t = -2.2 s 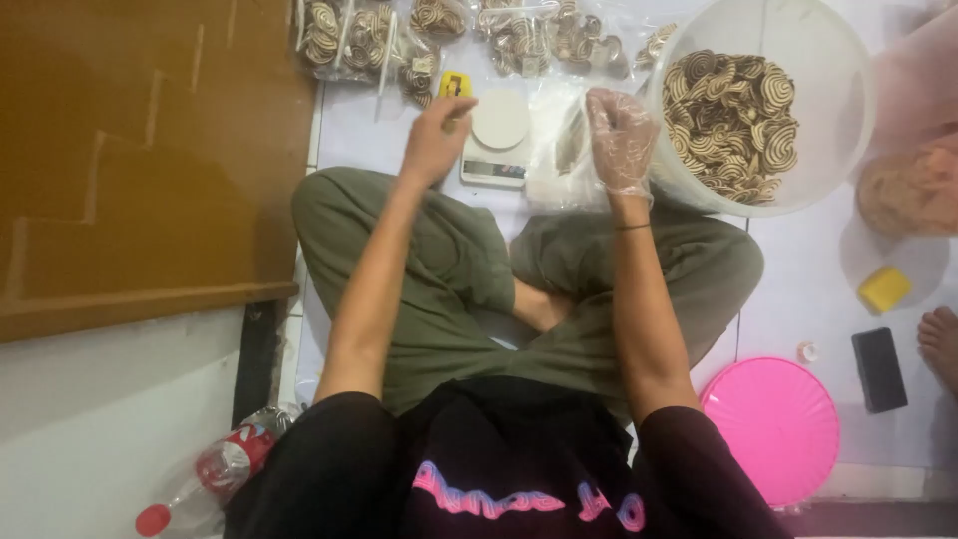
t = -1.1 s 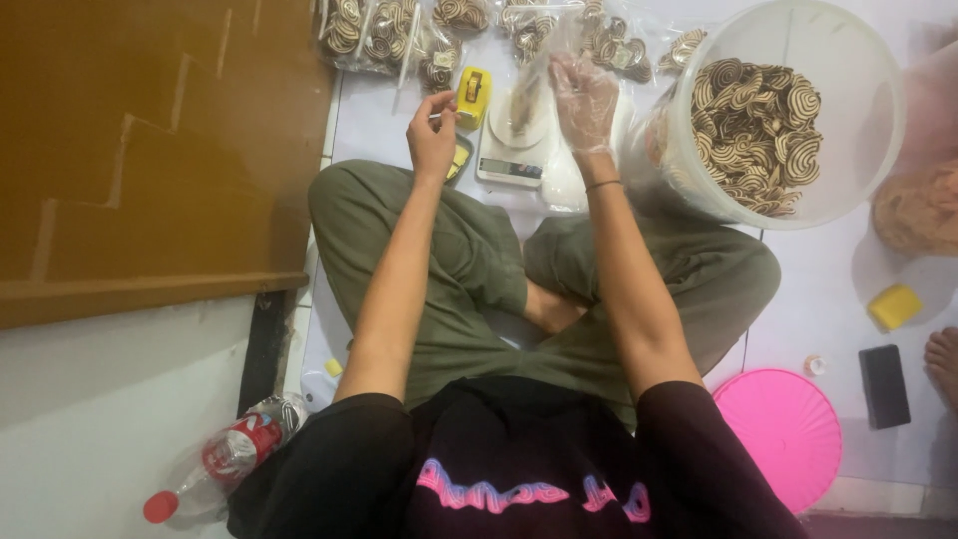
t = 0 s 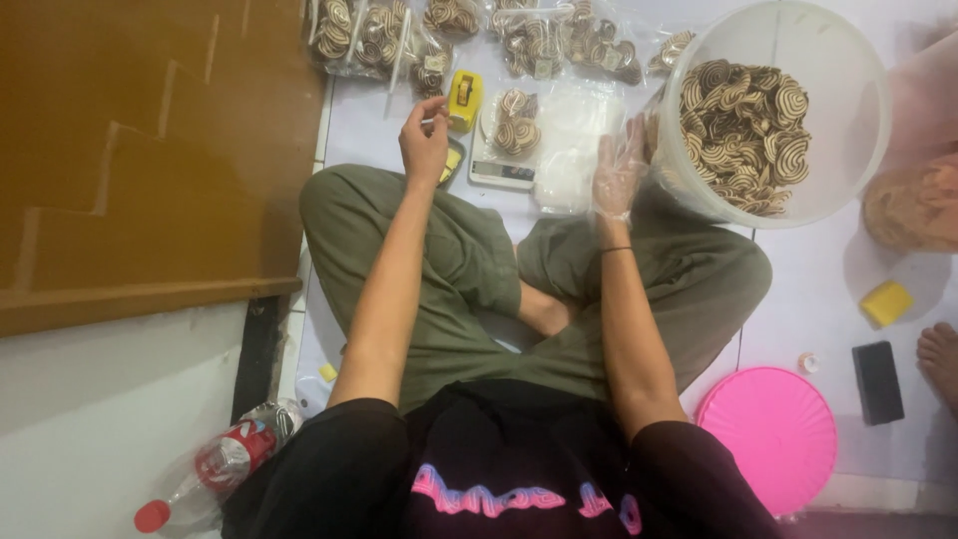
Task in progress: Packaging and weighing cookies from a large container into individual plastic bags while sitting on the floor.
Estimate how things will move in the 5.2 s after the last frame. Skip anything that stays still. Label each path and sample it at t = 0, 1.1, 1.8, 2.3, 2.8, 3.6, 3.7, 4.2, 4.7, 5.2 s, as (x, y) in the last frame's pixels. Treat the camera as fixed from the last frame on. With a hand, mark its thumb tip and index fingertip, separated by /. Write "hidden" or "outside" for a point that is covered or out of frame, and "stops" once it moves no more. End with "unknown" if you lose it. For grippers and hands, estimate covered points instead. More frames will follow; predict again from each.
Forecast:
left hand: (440, 122)/(445, 101) (480, 132)/(489, 121) (699, 145)/(701, 98) (696, 145)/(699, 106) (693, 144)/(696, 111) (581, 193)/(590, 178) (587, 191)/(595, 176) (683, 148)/(659, 84) stops
right hand: (603, 141)/(639, 112) (725, 118)/(722, 116) (722, 160)/(723, 168) (728, 144)/(723, 145) (724, 138)/(732, 132) (772, 75)/(763, 85) (738, 118)/(722, 122) (704, 150)/(693, 147) (693, 152)/(660, 112) (688, 130)/(664, 82)

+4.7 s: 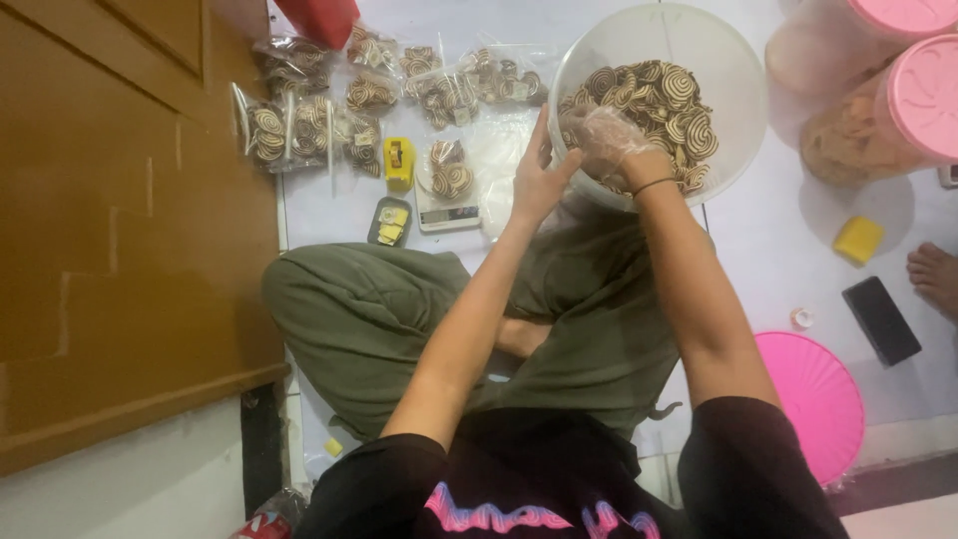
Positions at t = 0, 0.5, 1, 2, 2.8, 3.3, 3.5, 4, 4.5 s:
right hand: (593, 152)/(554, 126) (583, 134)/(548, 99) (588, 124)/(594, 118) (598, 92)/(593, 100) (613, 99)/(615, 102) (585, 103)/(578, 100) (622, 130)/(597, 96) (594, 103)/(588, 103) (619, 94)/(614, 99)

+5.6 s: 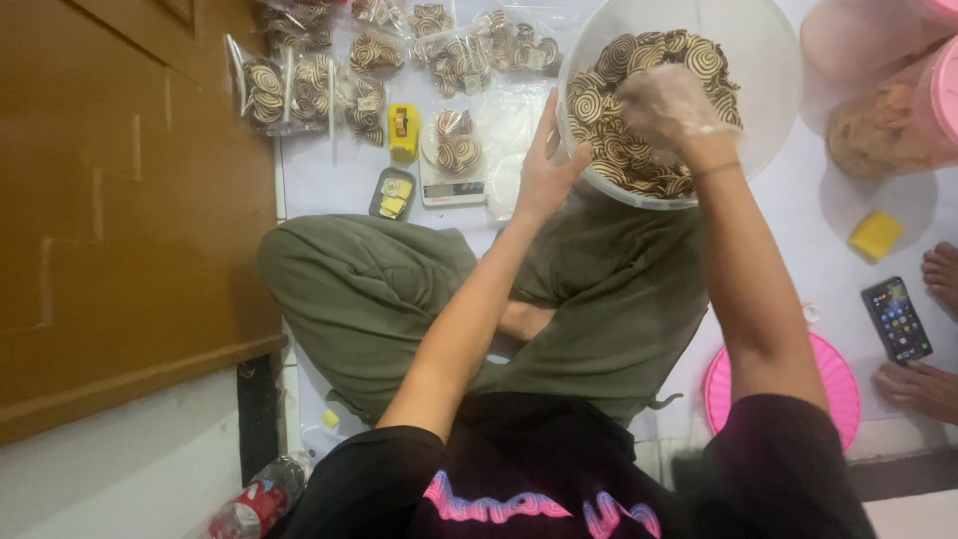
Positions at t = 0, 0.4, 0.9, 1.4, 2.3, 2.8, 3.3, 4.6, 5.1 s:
large translucent tub of cookies: (680, 96) (677, 92) (676, 93) (677, 93) (680, 94) (655, 112) (657, 111) (675, 97) (668, 91)
single spiral cookie: hidden hidden hidden hidden hidden hidden hidden (576, 133) (529, 143)
left hand: (594, 153)/(555, 92) (593, 151)/(554, 94) (594, 149)/(555, 92) (592, 148)/(555, 92) (595, 146)/(559, 89) (565, 188)/(519, 131) (568, 189)/(521, 130) (603, 137)/(569, 74) (353, 175)/(347, 156)
right hand: (635, 100)/(618, 104) (619, 109)/(607, 109) (620, 134)/(608, 128) (598, 142)/(599, 138) (619, 172)/(632, 132) (613, 174)/(612, 173) (598, 188)/(614, 180) (594, 137)/(606, 127) (540, 141)/(543, 151)

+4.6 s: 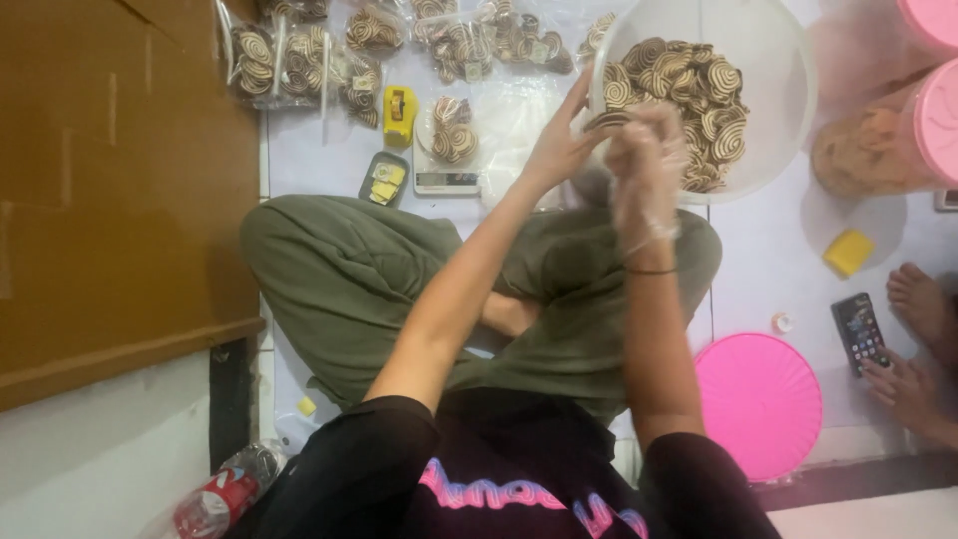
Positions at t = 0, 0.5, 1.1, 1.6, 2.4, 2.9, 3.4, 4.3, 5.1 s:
clear plastic bag of spiral cookies: (452, 130) (452, 130) (452, 130) (452, 130) (481, 84) (437, 135) (512, 128) (508, 140) (512, 172)
single spiral cookie: (606, 121) (543, 129) (461, 112) (461, 112) hidden hidden hidden hidden hidden
left hand: (623, 130)/(594, 61) (362, 144)/(357, 122) (348, 143)/(344, 123) (367, 146)/(361, 123) (408, 142)/(461, 130) (427, 131)/(427, 107) (415, 112)/(407, 91) (471, 102)/(464, 72) (433, 35)/(434, 25)
right hand: (623, 127)/(636, 118) (554, 128)/(556, 139) (546, 123)/(538, 119) (538, 123)/(550, 108) (455, 56)/(462, 68) (542, 78)/(555, 50) (548, 105)/(553, 106) (519, 139)/(515, 129) (514, 138)/(518, 142)

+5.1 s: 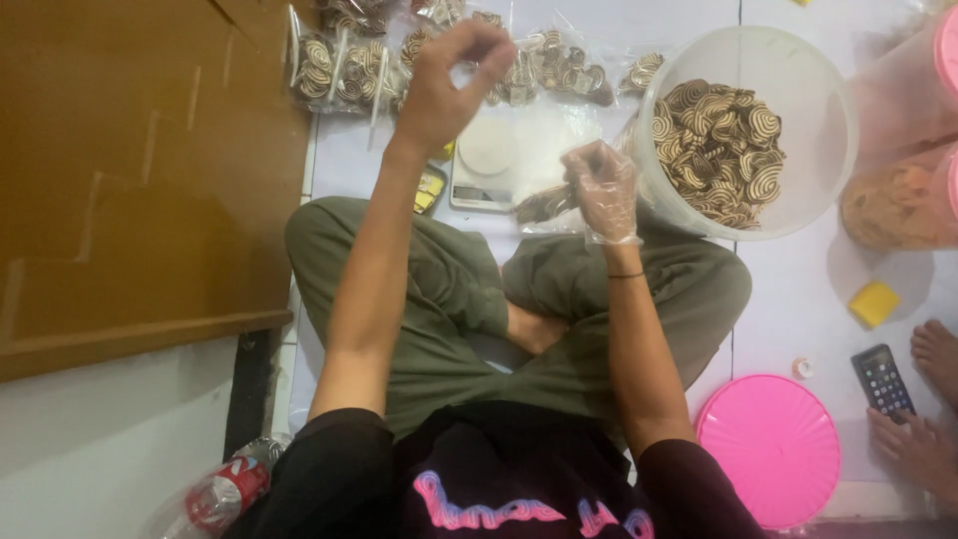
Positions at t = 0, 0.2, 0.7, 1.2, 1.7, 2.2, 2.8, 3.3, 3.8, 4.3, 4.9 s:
clear plastic bag of spiral cookies: (549, 195) (544, 181) (524, 190) (547, 181) (544, 179) (542, 180) (544, 183) (531, 191) (527, 178) (546, 160) (575, 158)
small paper label: hidden hidden hidden hidden hidden hidden hidden (467, 118) hidden hidden (472, 77)
left hand: (512, 58)/(512, 50) (533, 146)/(521, 88) (463, 103)/(466, 98) (438, 211)/(427, 181) (426, 185)/(434, 166) (438, 175)/(440, 172) (434, 175)/(436, 175) (459, 113)/(472, 111) (528, 116)/(519, 121) (557, 95)/(563, 99) (477, 78)/(482, 72)
right hand: (564, 161)/(567, 164) (566, 156)/(570, 160) (553, 153)/(544, 152) (582, 157)/(580, 155) (577, 159)/(575, 156) (577, 160)/(572, 156) (570, 158)/(569, 154) (559, 155)/(553, 153) (554, 140)/(547, 140) (575, 150)/(529, 124) (602, 145)/(583, 129)

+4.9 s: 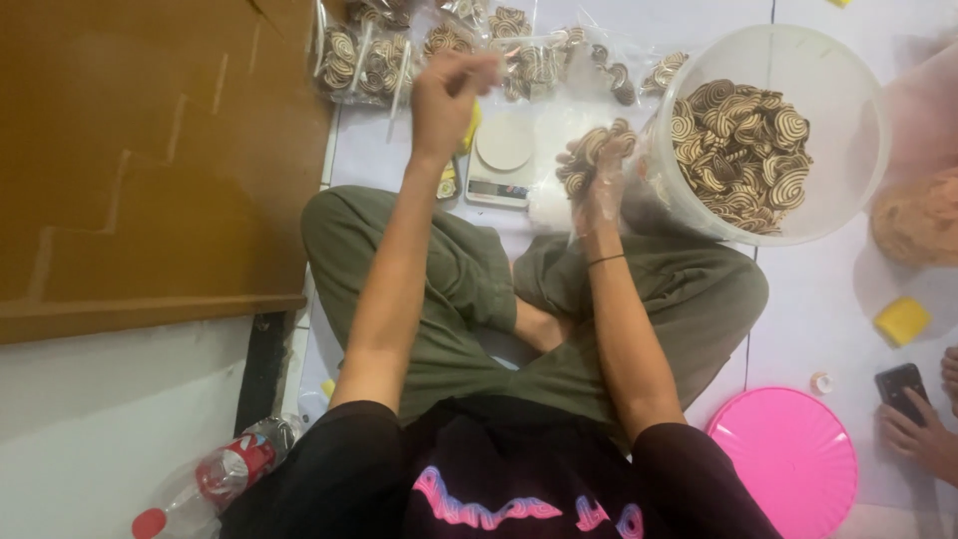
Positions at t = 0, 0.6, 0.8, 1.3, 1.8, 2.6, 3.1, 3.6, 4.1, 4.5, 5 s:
clear plastic bag of spiral cookies: (590, 154) (582, 159) (576, 160) (579, 158) (571, 159) (559, 164) (554, 167) (553, 168) (551, 172) (565, 171) (555, 163)
small paper label: (488, 69) (523, 120) (526, 138) (513, 119) (525, 155) (532, 166) (550, 173) (552, 177) hidden hidden hidden
left hand: (493, 70)/(498, 64) (532, 126)/(522, 105) (522, 142)/(514, 132) (509, 114)/(503, 113) (518, 152)/(520, 145) (519, 168)/(531, 161) (549, 169)/(543, 155) (545, 168)/(542, 153) (563, 190)/(553, 185) (543, 160)/(547, 167) (535, 158)/(520, 115)
right hand: (619, 141)/(600, 125) (595, 142)/(593, 125) (589, 144)/(580, 131) (595, 140)/(574, 154) (583, 142)/(585, 139) (612, 143)/(570, 131) (604, 140)/(561, 127) (601, 147)/(562, 127) (588, 148)/(563, 134) (594, 143)/(559, 150) (600, 145)/(572, 143)

